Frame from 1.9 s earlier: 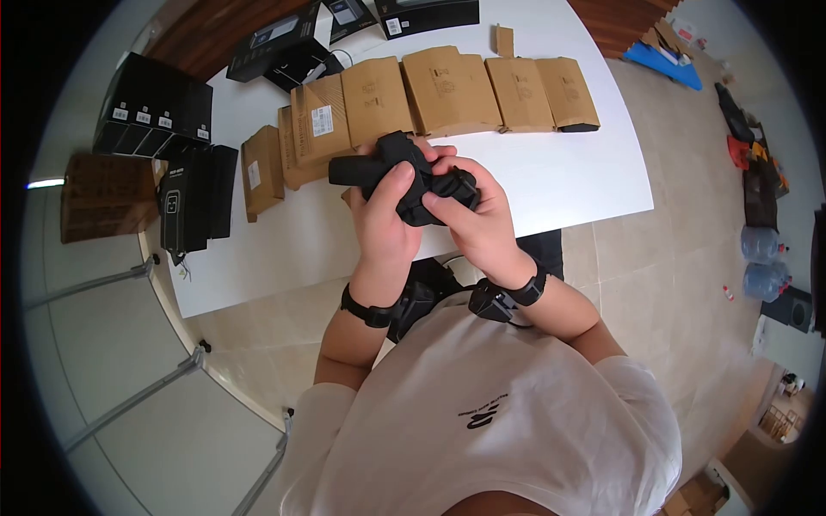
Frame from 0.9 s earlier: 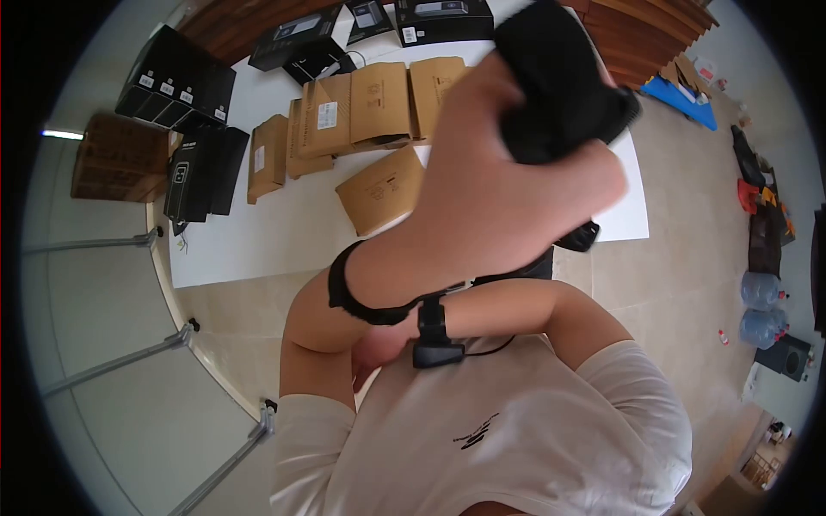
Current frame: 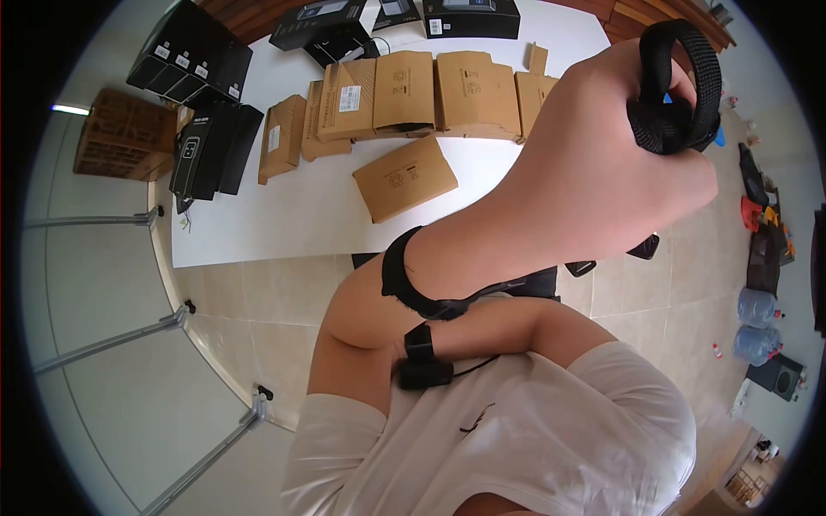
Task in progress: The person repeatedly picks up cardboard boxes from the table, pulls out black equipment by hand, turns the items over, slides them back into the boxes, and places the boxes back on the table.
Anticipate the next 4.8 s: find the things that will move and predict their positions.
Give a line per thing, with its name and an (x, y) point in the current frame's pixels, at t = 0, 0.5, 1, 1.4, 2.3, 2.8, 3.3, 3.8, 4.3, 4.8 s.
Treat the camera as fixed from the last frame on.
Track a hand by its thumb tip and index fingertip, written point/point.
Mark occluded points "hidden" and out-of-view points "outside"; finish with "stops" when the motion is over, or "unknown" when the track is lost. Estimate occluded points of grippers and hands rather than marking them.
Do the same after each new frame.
black strap harness: (671, 103) (662, 101) (403, 136) (458, 185) (467, 220) (443, 198) (448, 209) (462, 201) (462, 199) (514, 169)
left hand: (696, 160)/(684, 109) (683, 154)/(669, 123) (416, 104)/(411, 54) (460, 170)/(456, 133) (486, 242)/(487, 219) (456, 214)/(464, 178) (467, 195)/(457, 182) (483, 195)/(461, 169) (473, 192)/(447, 149) (401, 215)/(378, 161)
right hand: (357, 388)/(351, 393) (349, 379)/(353, 385) (432, 333)/(444, 340) (495, 220)/(506, 156) (478, 213)/(471, 187) (470, 200)/(476, 193) (469, 210)/(459, 183) (478, 172)/(450, 169) (473, 175)/(443, 169) (526, 143)/(508, 131)

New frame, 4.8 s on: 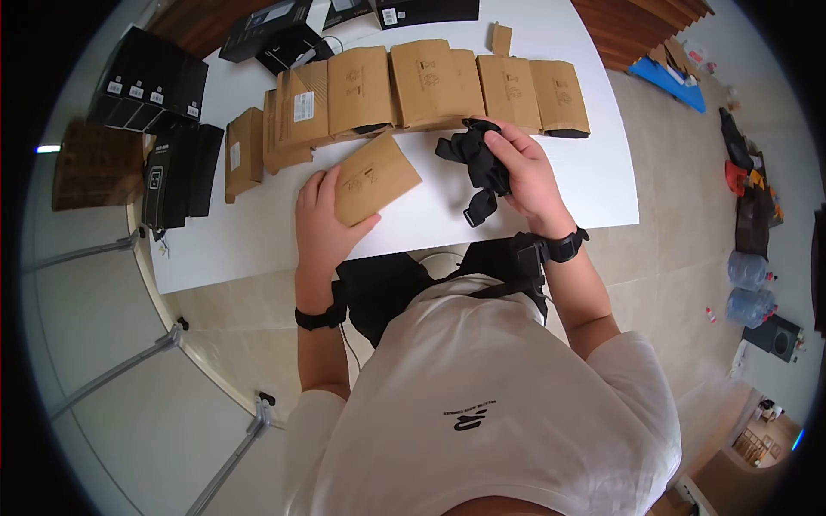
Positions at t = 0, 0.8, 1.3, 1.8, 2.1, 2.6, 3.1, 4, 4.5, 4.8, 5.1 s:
black strap harness: (479, 164) (454, 176) (420, 159) (433, 163) (430, 157) (425, 156) (409, 149) (425, 162) (385, 151) (393, 161) (406, 168)
brown cardboard box: (374, 178) (401, 188) (379, 184) (380, 187) (375, 183) (381, 182) (368, 180) (375, 188) (346, 184) (360, 182) (370, 185)
left hand: (369, 220)/(339, 168) (397, 230)/(373, 167) (386, 223)/(346, 170) (385, 225)/(341, 172) (381, 225)/(339, 172) (384, 228)/(351, 169) (382, 222)/(339, 169) (388, 223)/(345, 174) (372, 218)/(321, 176) (378, 222)/(328, 178) (380, 222)/(335, 180)
right hand: (490, 135)/(471, 123) (453, 174)/(441, 151) (422, 157)/(406, 140) (436, 173)/(411, 155) (448, 174)/(419, 141) (423, 169)/(407, 152) (421, 151)/(406, 130) (411, 172)/(400, 160) (418, 148)/(410, 123) (413, 159)/(407, 149) (420, 167)/(415, 158)

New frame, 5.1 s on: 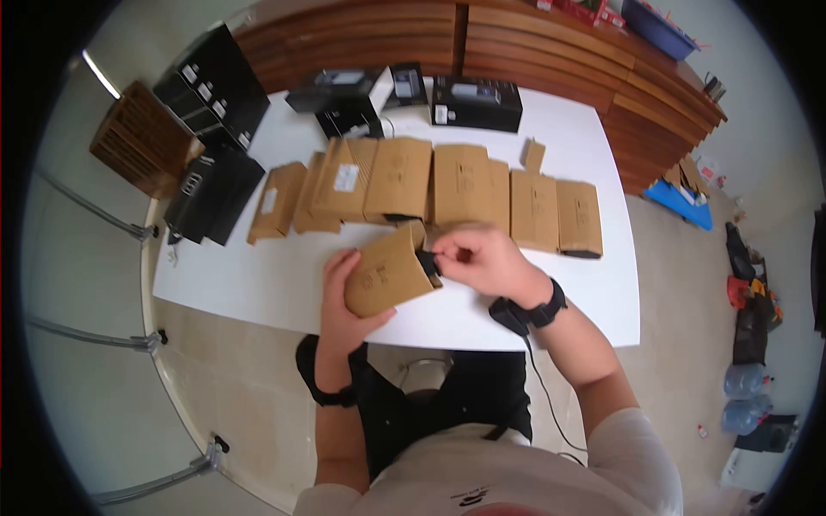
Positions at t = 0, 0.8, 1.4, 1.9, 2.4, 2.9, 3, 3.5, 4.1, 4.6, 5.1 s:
black strap harness: (427, 263) (432, 247) hidden hidden hidden hidden hidden hidden hidden hidden hidden
brown cardboard box: (390, 271) (383, 266) (390, 273) (388, 271) (253, 192) (299, 173) stops
brown cardboard box: (580, 217) (580, 217) (580, 217) (580, 217) (580, 217) (580, 217) (580, 217) (576, 215) (579, 217) (610, 238) (439, 296)
black pouch with buckle: hidden hidden hidden hidden hidden hidden hidden hidden hidden (617, 285) (495, 327)
left hand: (389, 310)/(358, 256) (386, 307)/(352, 251) (393, 311)/(362, 255) (392, 309)/(353, 255) (269, 224)/(222, 209) (296, 196)/(272, 185) (288, 197)/(268, 186) (362, 290)/(358, 287) (368, 299)/(364, 294) (367, 297)/(361, 291) (381, 276)/(402, 261)
right hand: (441, 265)/(438, 256) (436, 263)/(427, 236) (429, 267)/(423, 253) (430, 265)/(421, 250) (430, 271)/(420, 260) (439, 259)/(432, 257) (441, 256)/(435, 254) (580, 219)/(592, 202) (591, 238)/(593, 259) (627, 264)/(614, 265) (484, 308)/(479, 302)

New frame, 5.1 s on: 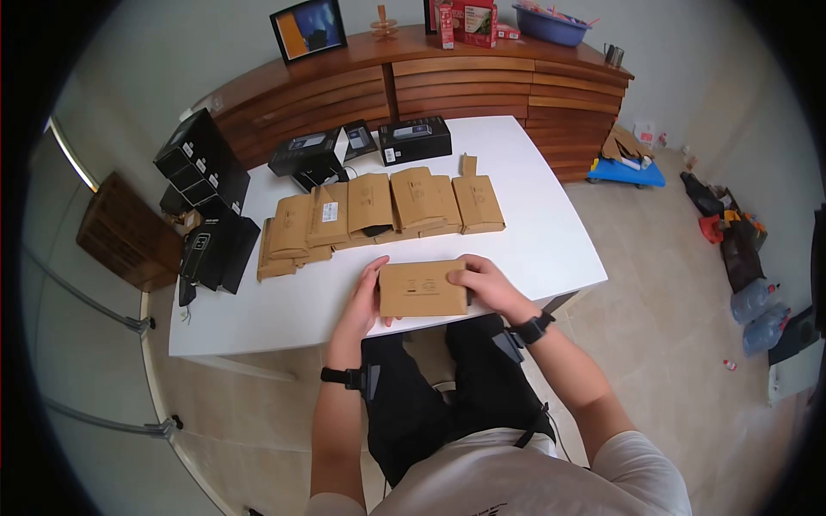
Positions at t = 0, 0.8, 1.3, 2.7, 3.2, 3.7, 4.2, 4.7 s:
brown cardboard box: (422, 289) (402, 282) (403, 287) (391, 283) (387, 280) (381, 293) (389, 295) (390, 294)
black pouch with buckle: (469, 286) (443, 269) (445, 273) (470, 244) (455, 265) (457, 285) (465, 295) (466, 288)
left hand: (371, 271)/(385, 261) (378, 279)/(374, 258) (378, 288)/(374, 260) (372, 288)/(355, 257) (367, 284)/(354, 254) (353, 282)/(357, 255) (353, 275)/(370, 256) (374, 299)/(369, 262)
right hand: (454, 272)/(451, 272) (452, 281)/(439, 251) (448, 296)/(442, 255) (490, 243)/(481, 229) (466, 252)/(460, 244) (451, 269)/(442, 266) (449, 279)/(440, 276) (451, 272)/(441, 273)

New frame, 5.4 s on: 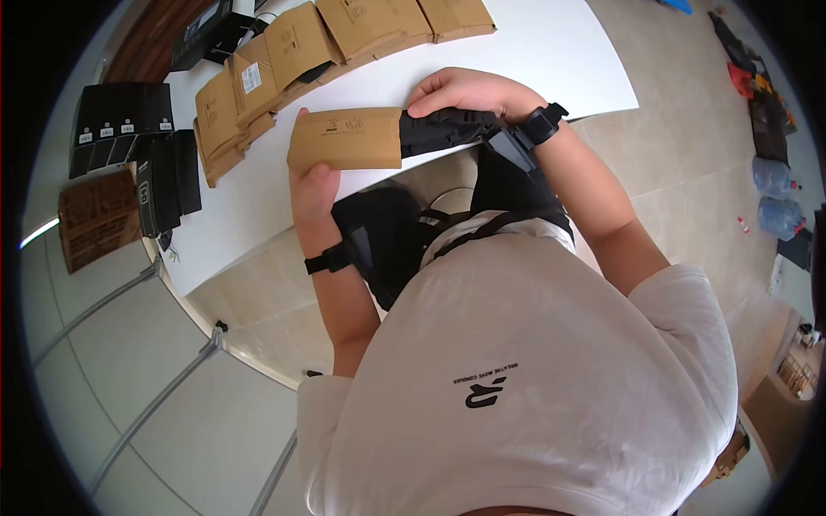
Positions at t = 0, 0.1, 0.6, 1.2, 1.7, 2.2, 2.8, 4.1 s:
brown cardboard box: (346, 139) (342, 139) (361, 132) (320, 129) (331, 127) (336, 128) (332, 125) (344, 126)
black pouch with buckle: (445, 132) (440, 126) (450, 119) (398, 95) (399, 104) (408, 112) (396, 101) hidden
left hand: (319, 161)/(314, 112) (315, 161)/(313, 113) (337, 146)/(325, 108) (291, 154)/(290, 120) (304, 146)/(300, 114) (306, 153)/(300, 115) (300, 150)/(296, 116) (346, 156)/(286, 128)
right hand: (413, 112)/(409, 116) (412, 106)/(408, 112) (412, 99)/(406, 111) (439, 71)/(409, 78) (426, 90)/(405, 86) (421, 130)/(398, 100) (431, 102)/(412, 93) (408, 125)/(393, 95)

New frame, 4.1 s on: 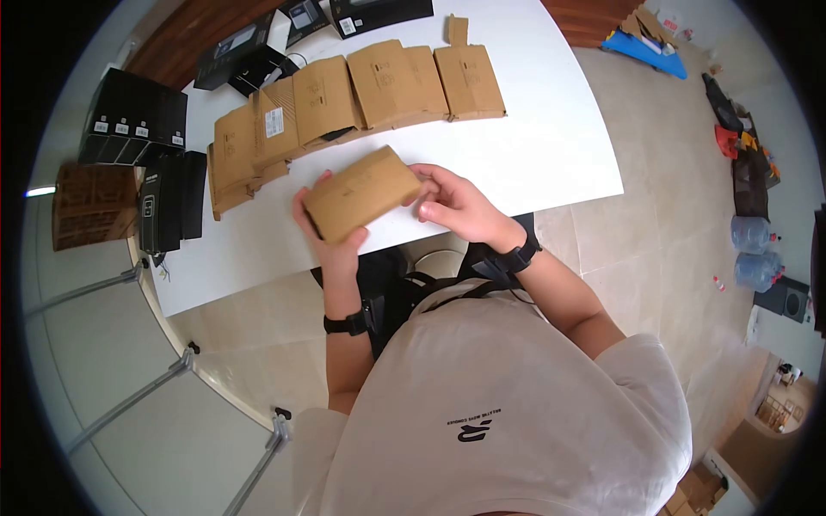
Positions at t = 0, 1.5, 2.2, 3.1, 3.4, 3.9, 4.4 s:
brown cardboard box: (361, 195) (522, 85) hidden (524, 86) stops
brown cardboard box: (470, 83) (470, 83) (467, 84) (434, 182) (420, 184) (408, 186) (422, 188)
left hand: (362, 226)/(305, 184) (345, 212)/(346, 190) (345, 214)/(346, 191) (437, 242)/(382, 183) (412, 223)/(362, 174) (406, 225)/(363, 178) (405, 229)/(367, 177)
right hand: (422, 206)/(410, 172) (522, 74)/(542, 74) (478, 130)/(440, 55) (424, 192)/(456, 143) (472, 175)/(462, 155) (457, 192)/(446, 155) (455, 197)/(445, 167)

